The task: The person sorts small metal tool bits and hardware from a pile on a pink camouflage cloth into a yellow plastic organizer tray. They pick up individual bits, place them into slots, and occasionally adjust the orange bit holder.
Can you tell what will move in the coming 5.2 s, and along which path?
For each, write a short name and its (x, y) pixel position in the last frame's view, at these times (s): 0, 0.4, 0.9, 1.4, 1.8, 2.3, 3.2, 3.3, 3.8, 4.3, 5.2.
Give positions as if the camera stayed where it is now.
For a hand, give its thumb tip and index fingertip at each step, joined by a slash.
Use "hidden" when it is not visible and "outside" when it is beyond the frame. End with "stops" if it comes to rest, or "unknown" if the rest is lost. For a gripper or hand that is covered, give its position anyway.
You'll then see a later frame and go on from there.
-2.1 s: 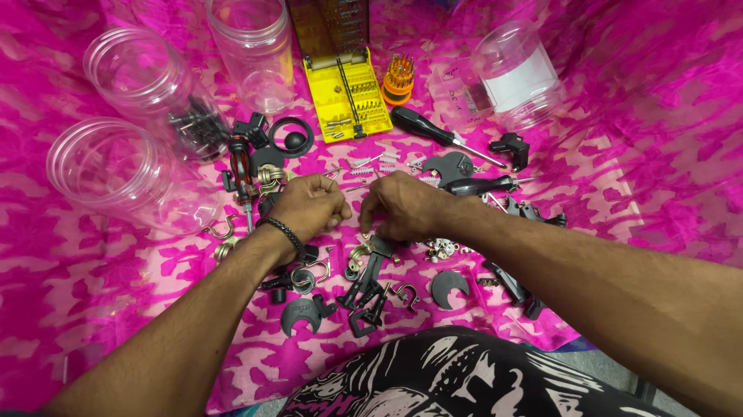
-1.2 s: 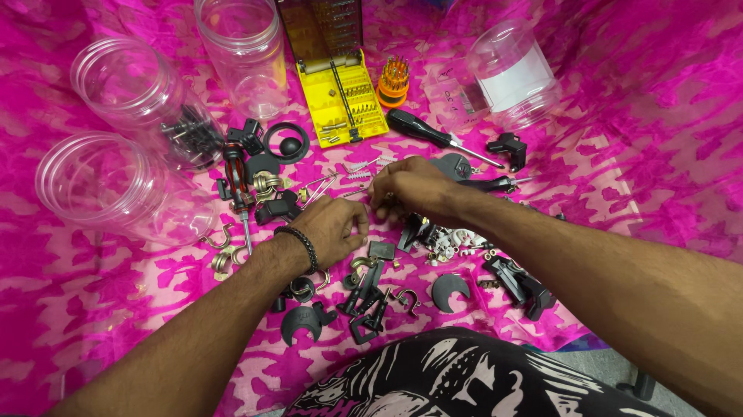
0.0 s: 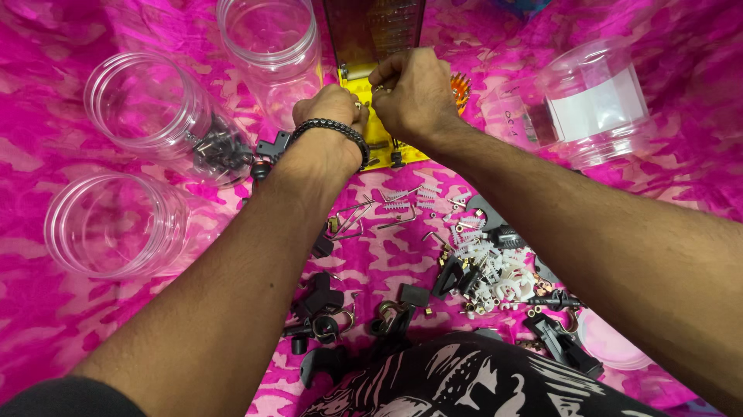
thin silver metal bit: (395, 224) (395, 224) (395, 224) (395, 224) (395, 224) (392, 194) (392, 198) (393, 196) (398, 196) stops
left hand: (343, 90)/(344, 91) (344, 80)/(353, 79) (359, 121)/(362, 101) (378, 218)/(379, 195) (378, 207)/(377, 204) (378, 219)/(370, 219) (374, 215)/(371, 213) (375, 215)/(371, 214) (379, 217)/(375, 215) (386, 214)/(378, 214) (382, 215)/(376, 223)
right hand: (383, 91)/(380, 81) (371, 103)/(374, 75) (404, 131)/(399, 127) (436, 200)/(430, 182) (426, 204)/(418, 197) (419, 216)/(420, 210) (421, 214)/(418, 200) (423, 219)/(420, 201) (424, 223)/(424, 201) (424, 225)/(425, 201) (425, 217)/(425, 199)

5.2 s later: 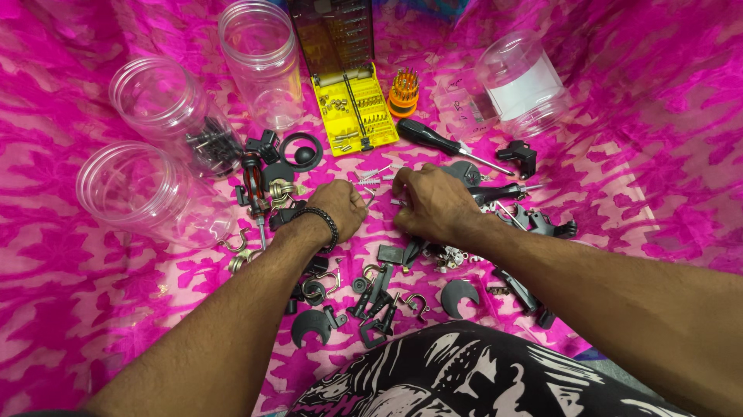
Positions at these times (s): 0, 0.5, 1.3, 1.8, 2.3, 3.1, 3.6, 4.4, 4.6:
thin silver metal bit: (369, 203) (370, 203) (385, 186) (380, 186) (369, 179) (368, 169) (340, 125) (320, 110) (328, 116)
left hand: (360, 214)/(353, 223) (364, 216)/(358, 222) (373, 192)/(377, 195) (376, 190)/(382, 190) (364, 179)/(371, 182) (361, 180)/(358, 173) (328, 131)/(326, 126) (309, 116)/(310, 122) (313, 124)/(311, 127)
right hand: (406, 214)/(404, 194) (406, 194)/(402, 190) (400, 166)/(397, 170) (393, 166)/(390, 172) (389, 168)/(385, 167) (382, 171)/(384, 172) (383, 163)/(383, 164) (394, 164)/(392, 168) (395, 164)/(393, 170)

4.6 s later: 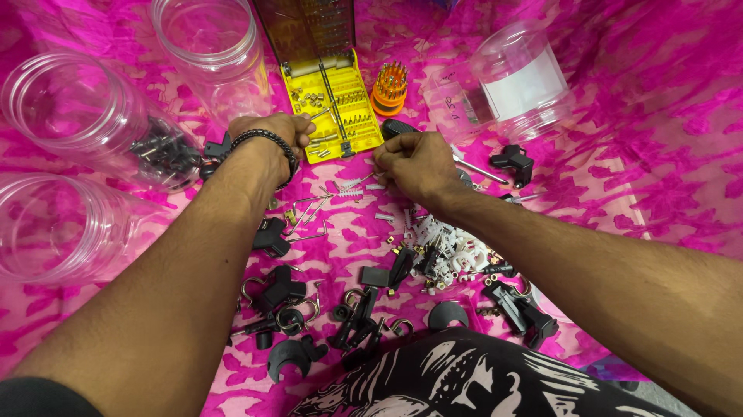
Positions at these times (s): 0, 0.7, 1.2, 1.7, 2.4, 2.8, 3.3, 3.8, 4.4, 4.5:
left hand: (305, 121)/(303, 124) (299, 118)/(298, 111) (306, 124)/(304, 116) (308, 123)/(305, 114) (292, 133)/(288, 119) (297, 130)/(292, 125) (311, 127)/(305, 119) (321, 123)/(318, 111) (318, 117)/(315, 114) (317, 116)/(315, 114)

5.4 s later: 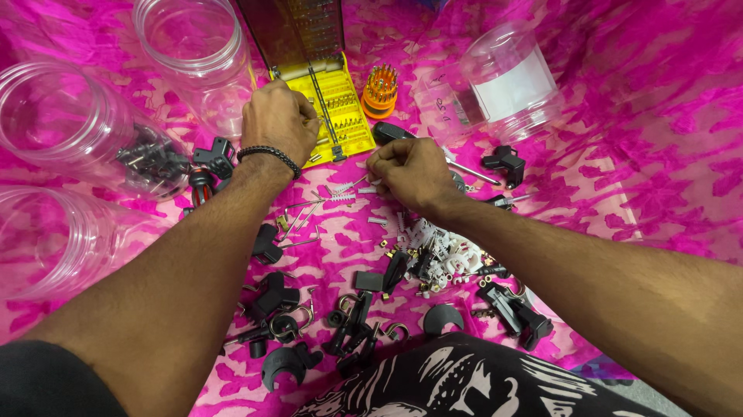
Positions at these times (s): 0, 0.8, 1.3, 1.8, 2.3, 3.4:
white ribbed wall plug: (342, 197) (342, 197) (342, 197) (342, 197) (344, 197) (360, 211)
small silver hex key: (303, 204) (303, 204) (303, 204) (306, 200) (309, 198) (315, 140)
left hand: (308, 121)/(307, 115) (309, 116)/(306, 111) (308, 120)/(303, 116) (312, 182)/(306, 180) (298, 221)/(295, 214) (313, 156)/(313, 150)
right hand: (374, 165)/(371, 170) (376, 169)/(374, 173) (376, 168)/(373, 173) (369, 216)/(354, 188) (369, 203)/(363, 202) (332, 152)/(337, 151)

